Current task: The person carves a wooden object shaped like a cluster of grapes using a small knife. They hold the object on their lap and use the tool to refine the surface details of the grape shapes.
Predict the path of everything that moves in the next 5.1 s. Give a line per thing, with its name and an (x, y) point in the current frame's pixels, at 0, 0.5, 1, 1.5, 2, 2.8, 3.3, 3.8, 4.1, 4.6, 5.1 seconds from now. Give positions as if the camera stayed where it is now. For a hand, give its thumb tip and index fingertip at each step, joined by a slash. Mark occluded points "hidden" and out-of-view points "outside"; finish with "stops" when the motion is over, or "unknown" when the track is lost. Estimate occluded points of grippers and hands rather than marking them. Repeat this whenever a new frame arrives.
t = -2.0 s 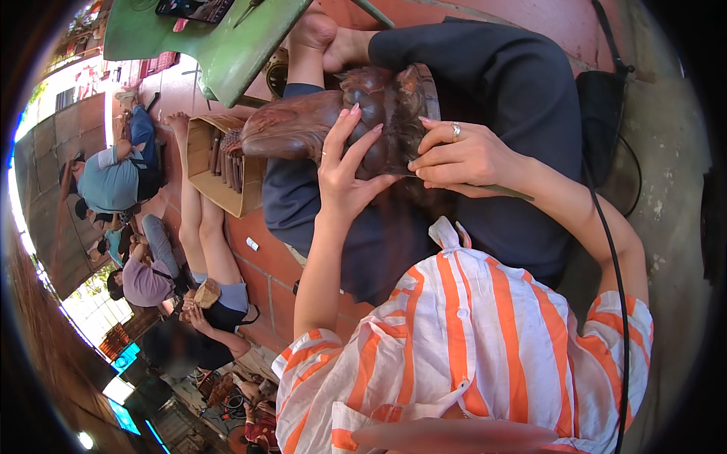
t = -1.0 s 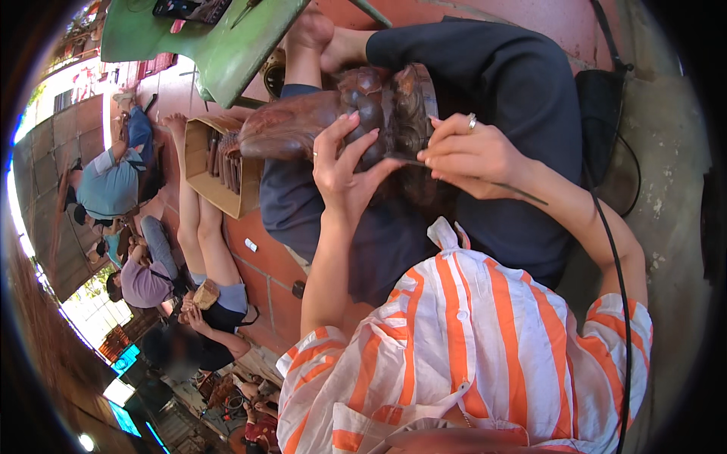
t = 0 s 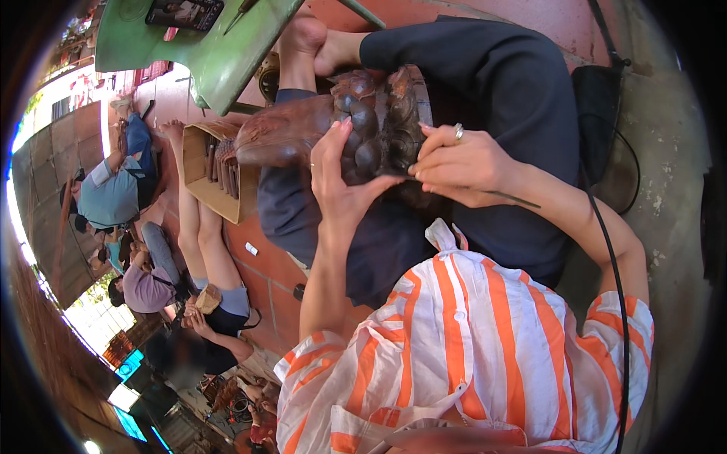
flat metal carving knife: (466, 187) (459, 190) (461, 179) (466, 174) (475, 128) (486, 108) (484, 105) (480, 100) (481, 104) (469, 141) (453, 165)
left hand: (398, 168)/(349, 125) (394, 181)/(338, 128) (400, 169)/(344, 121) (396, 162)/(341, 122) (382, 163)/(341, 126) (365, 152)/(335, 124) (342, 161)/(325, 137) (352, 155)/(319, 126) (367, 158)/(315, 125) (389, 161)/(316, 121) (397, 164)/(321, 121)
right hand: (427, 188)/(423, 178) (426, 186)/(421, 179) (432, 183)/(425, 174) (436, 181)/(431, 169) (442, 130)/(440, 121) (452, 97)/(440, 94) (452, 95)/(441, 92) (449, 90)/(440, 89) (444, 104)/(432, 91) (419, 141)/(420, 132) (412, 157)/(411, 148)

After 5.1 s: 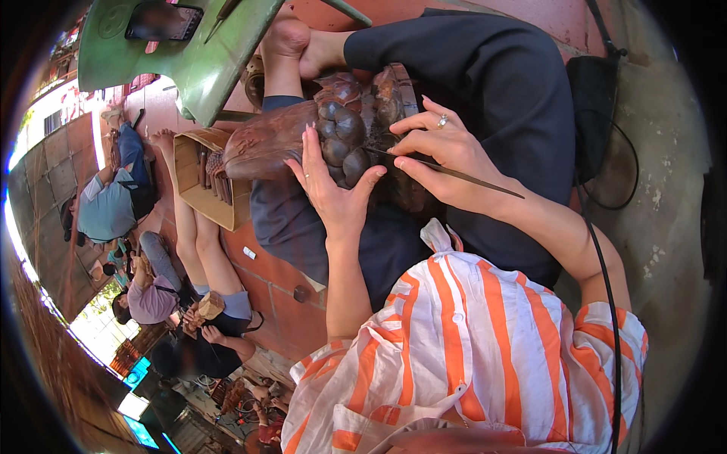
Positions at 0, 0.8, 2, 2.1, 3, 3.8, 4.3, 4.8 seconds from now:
flat metal carving knife: (445, 170) (458, 175) (445, 198) (453, 202) (443, 180) (435, 202) (444, 197) (433, 202)
right hand: (403, 163)/(401, 153) (414, 172)/(412, 165) (411, 191)/(411, 182) (414, 195)/(414, 186) (409, 182)/(405, 169) (410, 196)/(411, 189) (410, 193)/(411, 185) (410, 200)/(409, 192)

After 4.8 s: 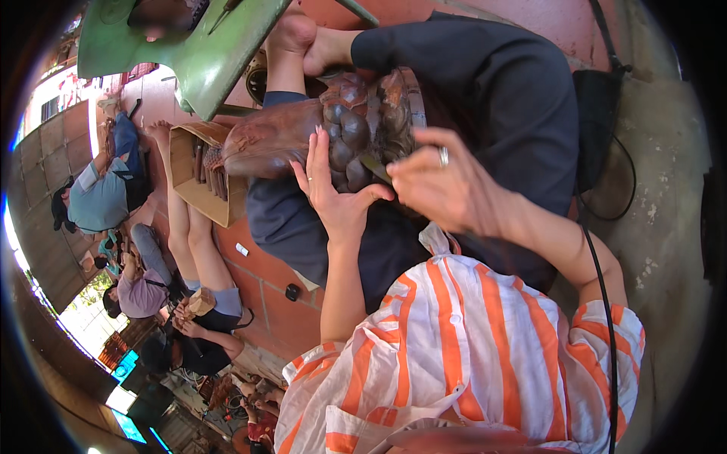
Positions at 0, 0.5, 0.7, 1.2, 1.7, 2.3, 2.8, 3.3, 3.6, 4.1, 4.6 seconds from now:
flat metal carving knife: (436, 209) (446, 236) (437, 212) (448, 233) (438, 204) (447, 229) (435, 206) (450, 234) (451, 222) (450, 204) (445, 218)
right hand: (413, 206)/(413, 199) (424, 222)/(422, 217) (413, 206)/(411, 198) (423, 221)/(420, 214) (412, 202)/(409, 192) (420, 218)/(416, 210) (412, 205)/(407, 194) (423, 220)/(421, 214) (421, 210)/(418, 202) (418, 205)/(414, 193) (418, 211)/(415, 203)

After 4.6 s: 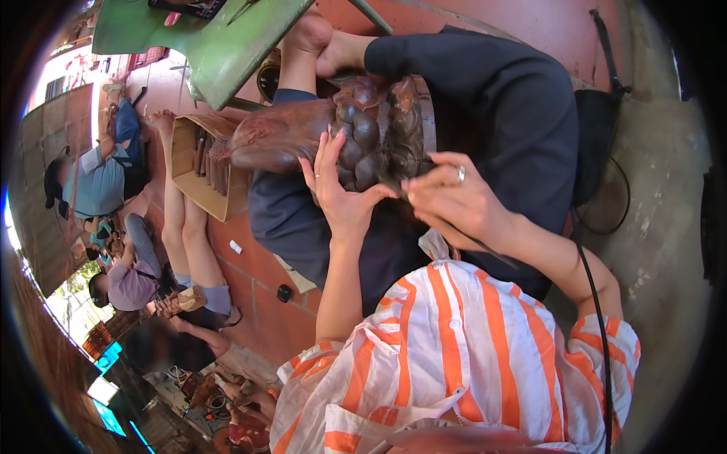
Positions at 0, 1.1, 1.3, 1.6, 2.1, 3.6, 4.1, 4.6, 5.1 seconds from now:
flat metal carving knife: (449, 222) (451, 237) (443, 214) (446, 230) (430, 227) (441, 244) (449, 233) (461, 198) (464, 220)
right hand: (422, 215)/(421, 206) (425, 224)/(424, 218) (419, 206)/(418, 198) (419, 216)/(415, 207) (416, 217)/(415, 210) (421, 223)/(418, 218) (422, 217)/(422, 211) (420, 188)/(419, 178) (420, 204)/(420, 196)

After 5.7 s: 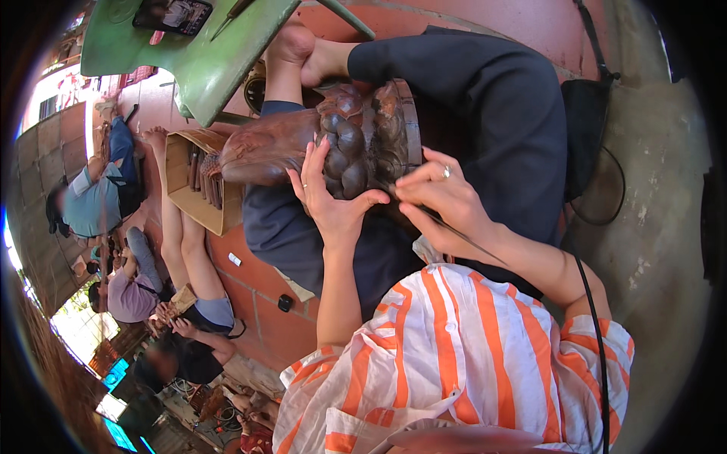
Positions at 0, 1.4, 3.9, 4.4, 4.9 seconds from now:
flat metal carving knife: (445, 226) (445, 192) (466, 146) (458, 146) (460, 151)
right hand: (405, 213)/(404, 206) (408, 186)/(404, 179) (432, 137)/(427, 134) (430, 137)/(425, 133) (431, 143)/(427, 140)

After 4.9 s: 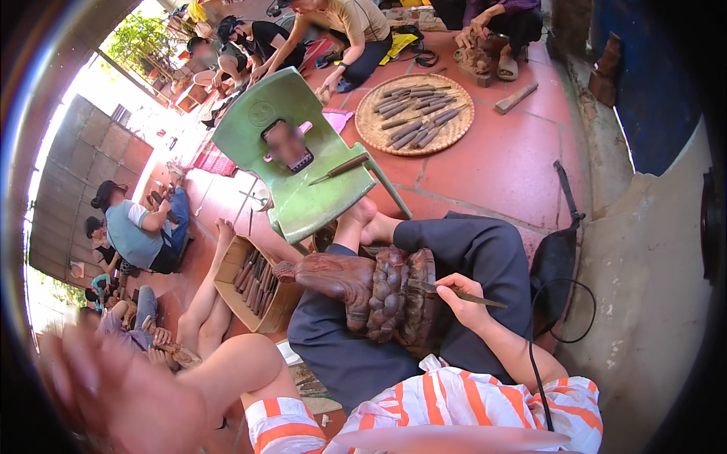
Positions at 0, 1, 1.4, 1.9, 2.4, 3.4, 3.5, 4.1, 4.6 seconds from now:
dark carved wooden statue: (366, 291) (366, 291) (366, 291) (366, 291) (366, 289) (379, 279) (367, 283) (381, 278) (377, 277)
right hand: (439, 288)/(437, 287) (436, 288)/(433, 287) (436, 287)/(432, 286) (430, 287)/(426, 287) (434, 285)/(430, 284) (453, 285)/(448, 287) (448, 286)/(443, 288) (458, 279)/(453, 281) (463, 274)/(451, 275)

